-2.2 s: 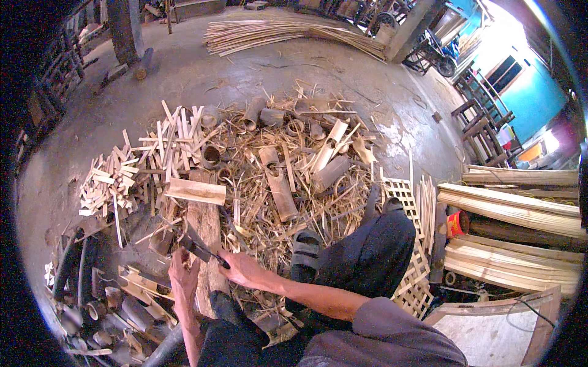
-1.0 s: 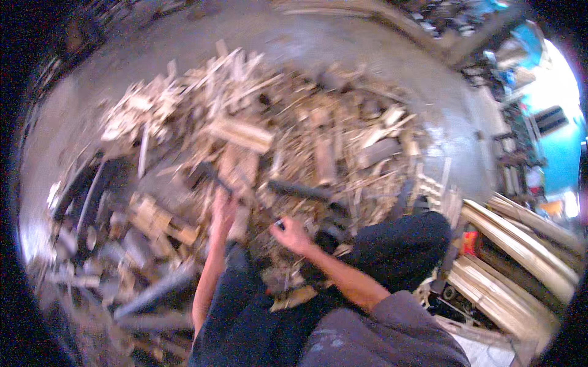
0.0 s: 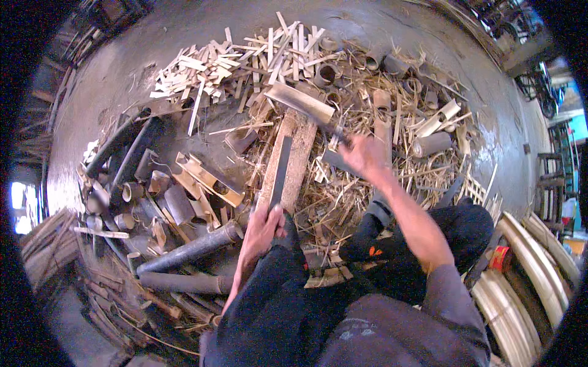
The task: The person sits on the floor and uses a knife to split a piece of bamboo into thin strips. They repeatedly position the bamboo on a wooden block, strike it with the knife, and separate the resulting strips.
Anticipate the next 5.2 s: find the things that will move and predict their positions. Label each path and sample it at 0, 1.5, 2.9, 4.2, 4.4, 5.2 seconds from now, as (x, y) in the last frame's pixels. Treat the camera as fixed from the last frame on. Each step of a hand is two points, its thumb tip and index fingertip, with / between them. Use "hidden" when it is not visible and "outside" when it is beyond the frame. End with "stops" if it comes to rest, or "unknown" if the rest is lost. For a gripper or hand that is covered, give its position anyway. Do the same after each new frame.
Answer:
long knife with black handle: (329, 129) (261, 195) (308, 166) (292, 174) (311, 174) (284, 177)
short bamboo strip: (280, 174) (261, 176) (269, 175) (280, 175) (291, 189) (269, 215)
left hand: (282, 203)/(285, 210) (263, 212)/(264, 206) (273, 193)/(276, 183) (284, 209)/(289, 199) (281, 223)/(286, 213) (269, 213)/(286, 216)
right hand: (340, 149)/(346, 148) (296, 193)/(304, 189) (331, 186)/(337, 177) (322, 185)/(325, 175) (335, 190)/(340, 182) (302, 189)/(306, 180)

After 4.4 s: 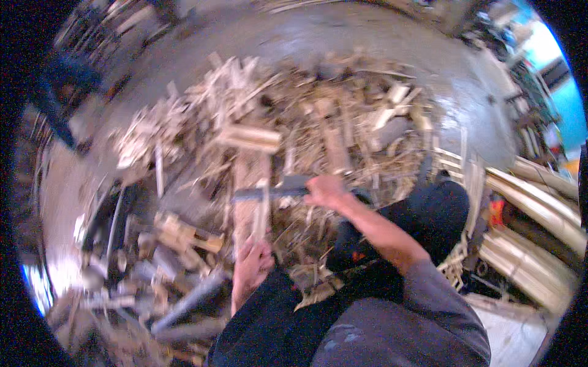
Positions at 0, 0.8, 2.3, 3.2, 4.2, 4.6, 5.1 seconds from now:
long knife with black handle: (280, 193) (254, 201) (322, 146) (243, 204) (232, 213) (231, 207) (228, 206)
short bamboo strip: (261, 211) (246, 239) (227, 240) (227, 219) (243, 222) (242, 218) (241, 215)
left hand: (260, 244)/(263, 234) (245, 237)/(262, 236) (234, 274)/(230, 258) (219, 215)/(213, 207) (246, 222)/(240, 212) (246, 219)/(240, 210) (246, 216)/(239, 209)
right hand: (306, 201)/(310, 192) (272, 208)/(275, 199) (319, 165)/(327, 163) (259, 224)/(253, 210) (249, 221)/(261, 246) (250, 219)/(258, 239) (246, 217)/(258, 236)

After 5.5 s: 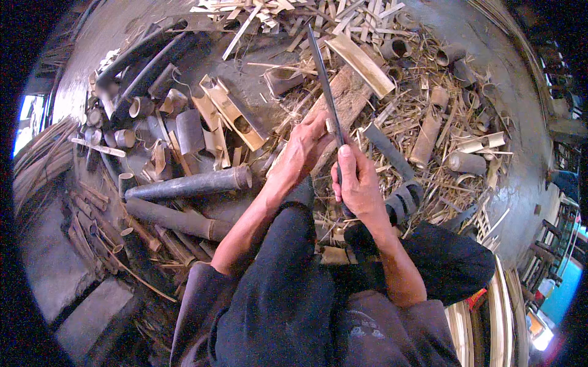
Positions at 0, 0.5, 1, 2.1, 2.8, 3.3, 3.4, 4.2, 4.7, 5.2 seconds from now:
long knife with black handle: (333, 115) (333, 106) (329, 126) (309, 154) (290, 150) (305, 155) (309, 154) (360, 140) stops
short bamboo strip: (330, 131) (330, 132) (322, 145) (291, 142) (300, 145) (298, 144) (294, 140) (328, 140) (343, 153) (345, 153)
left hand: (333, 136)/(332, 126) (331, 136)/(331, 124) (323, 141)/(327, 123) (276, 134)/(272, 127) (267, 138)/(267, 144) (264, 137)/(263, 138) (272, 137)/(271, 137) (336, 149)/(329, 140) (347, 161)/(351, 141) (350, 160)/(354, 142)
right hand: (342, 149)/(333, 140) (341, 151)/(338, 129) (333, 165)/(332, 142) (314, 174)/(310, 178) (314, 190)/(309, 190) (329, 181)/(326, 193) (324, 185)/(321, 196) (374, 172)/(353, 180) (372, 166)/(353, 195) (374, 167)/(353, 196)

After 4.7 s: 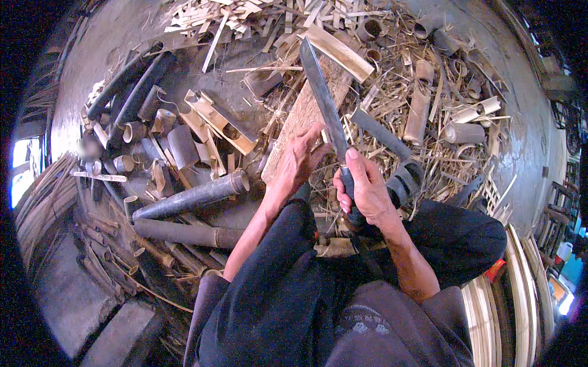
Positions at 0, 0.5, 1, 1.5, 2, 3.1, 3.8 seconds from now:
long knife with black handle: (333, 124) (333, 125) (330, 121) (327, 116) (317, 111) (319, 110) (302, 144)
short bamboo strip: (325, 140) (326, 140) (326, 137) (324, 134) (318, 137) (322, 136) (303, 141)
left hand: (331, 147)/(330, 127) (333, 146)/(334, 128) (330, 146)/(330, 128) (330, 144)/(329, 129) (317, 141)/(317, 123) (294, 158)/(288, 140) (288, 123)/(293, 117)
right hand: (351, 148)/(339, 180) (354, 149)/(340, 181) (349, 148)/(339, 176) (340, 152)/(330, 161) (332, 152)/(326, 132) (337, 151)/(335, 128) (303, 171)/(310, 146)

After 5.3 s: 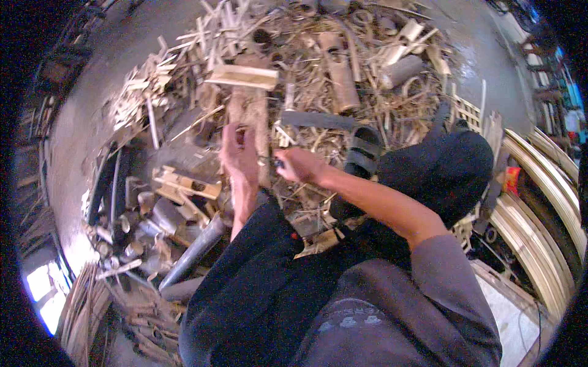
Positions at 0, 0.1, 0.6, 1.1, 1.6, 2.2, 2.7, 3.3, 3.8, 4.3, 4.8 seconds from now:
long knife with black handle: (262, 160) (257, 158) (237, 161) (248, 161) (271, 163) (259, 150) (248, 167) (254, 167) (251, 166) (266, 161) (234, 176)
short bamboo strip: (243, 142) (241, 145) (233, 153) (246, 143) (164, 149) (221, 158) (223, 162) (224, 157) (231, 153) (218, 146) (220, 153)
left hand: (249, 130)/(241, 125) (241, 134)/(238, 129) (219, 141)/(214, 144) (231, 123)/(228, 122) (148, 167)/(151, 164) (195, 164)/(195, 162) (194, 173)/(211, 176) (197, 169)/(210, 172) (198, 159)/(210, 161) (224, 143)/(227, 140) (223, 179)/(223, 168)
right hand: (278, 168)/(282, 162) (279, 172)/(283, 164) (268, 170)/(268, 160) (275, 163)/(275, 159) (290, 182)/(294, 176) (286, 181)/(281, 155) (266, 183)/(277, 183) (273, 184)/(284, 185) (272, 183)/(282, 187) (278, 177)/(284, 178) (269, 173)/(274, 167)

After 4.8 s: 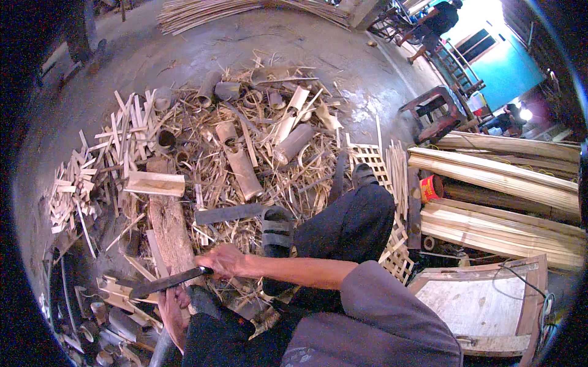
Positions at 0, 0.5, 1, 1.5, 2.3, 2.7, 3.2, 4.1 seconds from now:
long knife with black handle: (176, 279) (183, 235) (226, 180) (221, 223) (220, 231) (201, 236) (179, 280) (188, 230)
short bamboo strip: (158, 260) (178, 260) (170, 262) (75, 185) hidden hidden hidden hidden
thin bamboo strip: (141, 269) (141, 269) (141, 269) (141, 269) (139, 269) (162, 259) (165, 267) (157, 255)
left hand: (168, 284)/(165, 273) (189, 274)/(191, 276) (184, 280)/(191, 277) (95, 221)/(94, 221) (140, 260)/(140, 261) (156, 253)/(155, 247) (155, 277)/(166, 281) (145, 258)/(156, 236)
right hand: (206, 271)/(208, 263) (216, 243)/(219, 231) (248, 210)/(256, 200) (245, 244)/(252, 239) (242, 251)/(250, 246) (222, 264)/(227, 265) (207, 292)/(219, 289) (210, 257)/(201, 233)

